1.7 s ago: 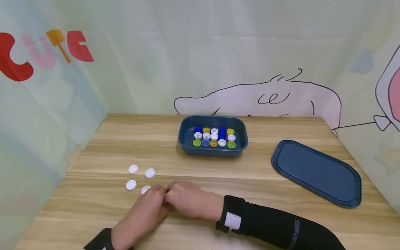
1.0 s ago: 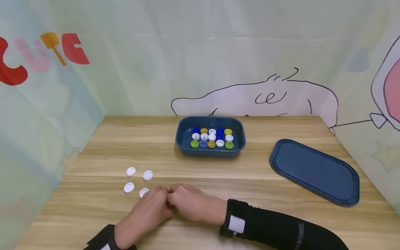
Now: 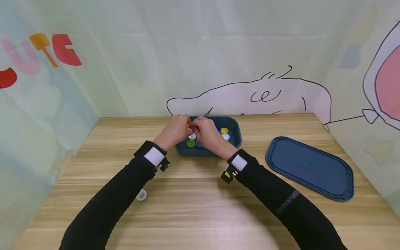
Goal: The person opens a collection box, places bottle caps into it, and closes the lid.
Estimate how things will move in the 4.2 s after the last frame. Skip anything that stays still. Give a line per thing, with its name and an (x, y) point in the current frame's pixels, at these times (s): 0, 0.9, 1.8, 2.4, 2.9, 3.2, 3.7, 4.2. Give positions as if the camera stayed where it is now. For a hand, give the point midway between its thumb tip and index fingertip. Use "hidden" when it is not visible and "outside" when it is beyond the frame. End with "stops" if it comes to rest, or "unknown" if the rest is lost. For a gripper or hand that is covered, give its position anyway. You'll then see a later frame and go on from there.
yellow bottle cap: (190, 126) hidden (181, 131) stops
white bottle cap: (144, 177) (144, 177) (144, 177) (144, 177) (141, 175) (147, 168) (158, 156) (170, 143)
left hand: (195, 129) (193, 128) (177, 124) (146, 163) (148, 177) (153, 182) (164, 184) (179, 144)
right hand: (195, 128) (198, 135) (189, 132) (154, 168) (150, 180) (155, 184) (165, 185) (178, 148)

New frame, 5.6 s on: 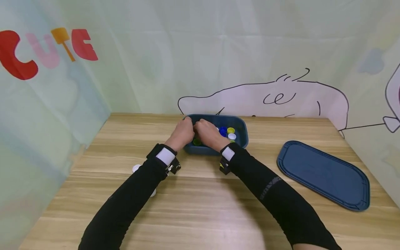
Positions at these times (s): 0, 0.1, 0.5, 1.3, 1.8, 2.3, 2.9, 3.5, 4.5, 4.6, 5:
white bottle cap with printed code: (152, 192) (152, 192) (152, 192) (152, 192) (152, 192) (149, 191) (153, 195) (171, 167) (189, 132) (188, 135) hidden
left hand: (196, 128) (196, 129) (196, 129) (187, 130) (168, 157) (155, 187) (161, 197) (179, 167) (191, 134) stops
right hand: (199, 133) (200, 133) (200, 133) (202, 129) (182, 155) (159, 196) (163, 198) (180, 170) (195, 135) (195, 136) (197, 138)

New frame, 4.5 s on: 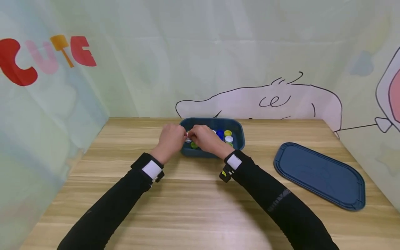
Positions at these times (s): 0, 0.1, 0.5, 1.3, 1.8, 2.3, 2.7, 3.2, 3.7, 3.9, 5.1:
white bottle cap with printed code: (187, 135) (187, 138) hidden hidden (185, 146) stops
white bottle cap: (133, 189) (133, 189) (133, 189) (133, 189) (133, 189) (133, 189) (130, 189) (140, 187) (166, 184) (176, 183) hidden
left hand: (189, 137) (187, 138) (189, 139) (190, 141) (185, 137) (146, 168) (139, 186) (148, 189) (172, 187) (181, 185) (232, 150)
right hand: (193, 138) (193, 139) (195, 141) (194, 142) (189, 138) (153, 168) (139, 190) (150, 190) (175, 187) (184, 185) (240, 148)

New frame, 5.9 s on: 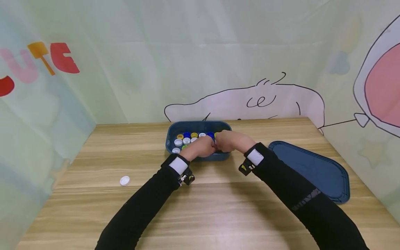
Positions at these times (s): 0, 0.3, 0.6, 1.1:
left hand: (218, 152) (217, 152) (217, 150) (182, 144)
right hand: (225, 148) (225, 147) (224, 147) (192, 150)

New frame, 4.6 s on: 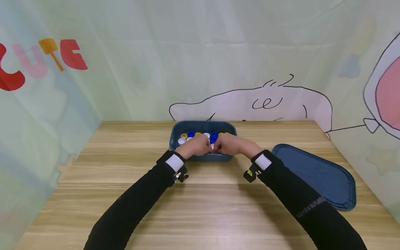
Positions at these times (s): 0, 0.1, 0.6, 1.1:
left hand: (216, 152) (216, 152) (216, 149) (245, 145)
right hand: (220, 153) (220, 153) (223, 144) (268, 141)

